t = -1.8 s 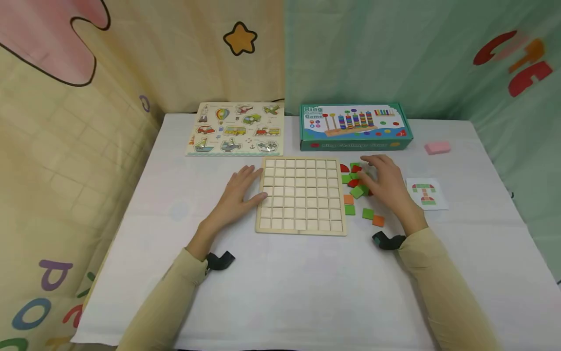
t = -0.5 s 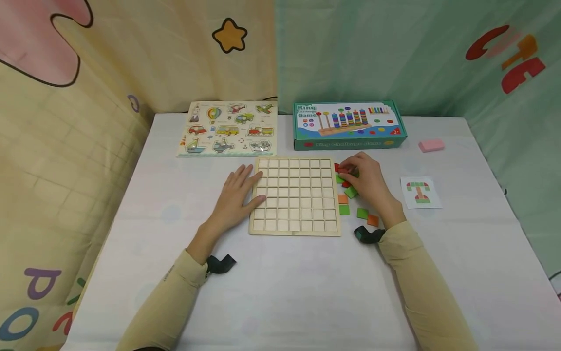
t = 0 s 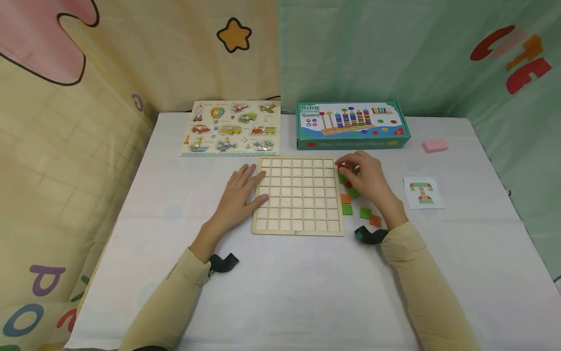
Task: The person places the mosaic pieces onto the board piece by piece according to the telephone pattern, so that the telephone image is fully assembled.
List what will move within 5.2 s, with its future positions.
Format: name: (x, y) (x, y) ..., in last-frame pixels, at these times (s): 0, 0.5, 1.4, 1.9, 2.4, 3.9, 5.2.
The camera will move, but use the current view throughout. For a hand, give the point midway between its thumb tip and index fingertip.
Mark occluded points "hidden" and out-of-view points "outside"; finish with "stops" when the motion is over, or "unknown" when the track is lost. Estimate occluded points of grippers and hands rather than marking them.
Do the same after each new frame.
red quarter-circle tile: (341, 165) (321, 170) stops
red quarter-circle tile: (348, 168) (348, 168) (348, 168) (348, 168) (344, 165) (275, 170) (276, 173)
right hand: (337, 167) (322, 164) (316, 173) (340, 161) (338, 166) (272, 168) (336, 160)

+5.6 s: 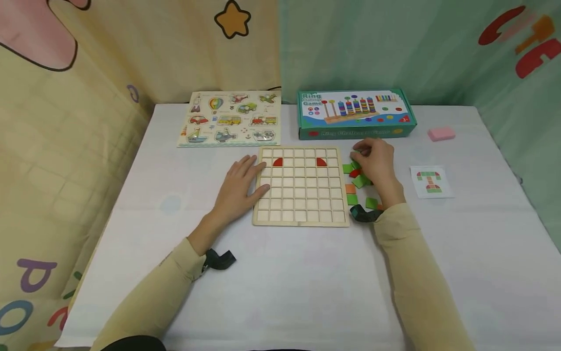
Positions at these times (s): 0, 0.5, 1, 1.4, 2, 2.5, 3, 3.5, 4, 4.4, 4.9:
green square tile: (355, 155) (353, 155) (331, 166) (322, 171) stops
green square tile: (348, 168) (348, 168) (348, 168) (348, 168) (348, 168) (349, 169) (338, 158) (312, 161) stops
right hand: (353, 149) (351, 151) (328, 160) (321, 168) (338, 158) (345, 168) (339, 153) (312, 157) (311, 161) (342, 152) (369, 163)

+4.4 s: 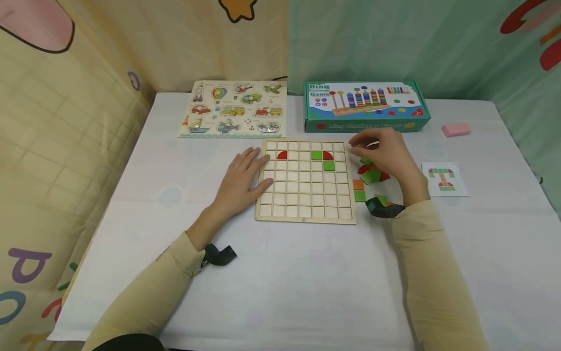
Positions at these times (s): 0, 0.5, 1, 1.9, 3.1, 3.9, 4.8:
green square tile: (379, 162) (378, 161) (378, 162) (341, 150) (305, 154) stops
right hand: (350, 146) (379, 158) (378, 160) (344, 146) (305, 151) (318, 151) (353, 144)

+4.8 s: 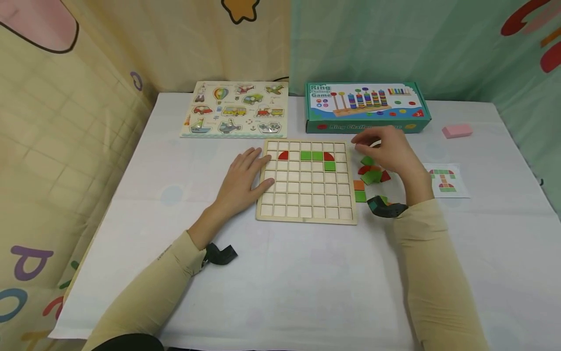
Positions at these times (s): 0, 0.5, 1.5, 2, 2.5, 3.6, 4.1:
green square tile: (367, 161) (365, 163) (287, 158) (281, 165) stops
right hand: (353, 145) (363, 160) (287, 152) (278, 162) (280, 164) (366, 177) (368, 185)

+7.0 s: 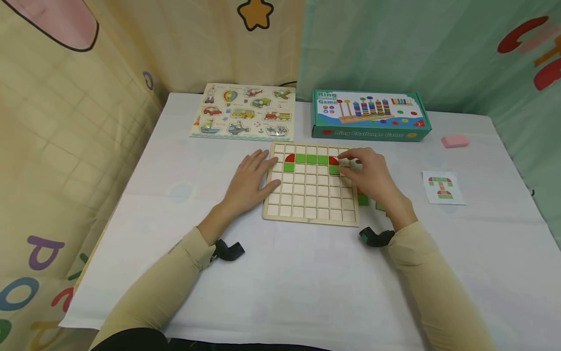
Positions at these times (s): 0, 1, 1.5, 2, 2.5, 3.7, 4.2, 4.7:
green square tile: hidden (372, 177) (327, 196) (323, 202) stops
red quarter-circle tile: (387, 181) (387, 181) (387, 181) (387, 181) hidden (339, 188) (325, 189) (322, 190)
right hand: (339, 164) (372, 175) (328, 194) (321, 199) (372, 172) (340, 182) (329, 185) (327, 191)

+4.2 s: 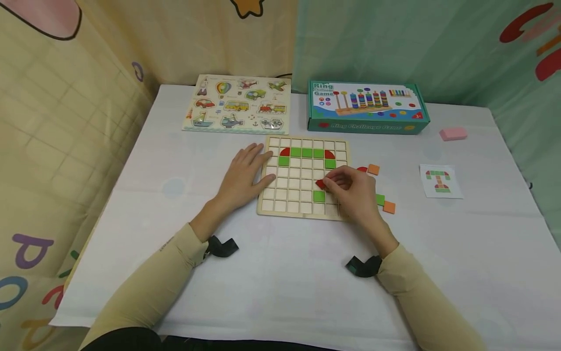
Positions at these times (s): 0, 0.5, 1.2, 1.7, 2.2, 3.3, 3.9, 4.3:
orange square tile: (373, 170) (373, 170) (374, 168) (372, 169) (325, 178) (306, 184) stops
right hand: (324, 179) (323, 185) (371, 166) (371, 164) (328, 173) (309, 187) (357, 165) (358, 169)

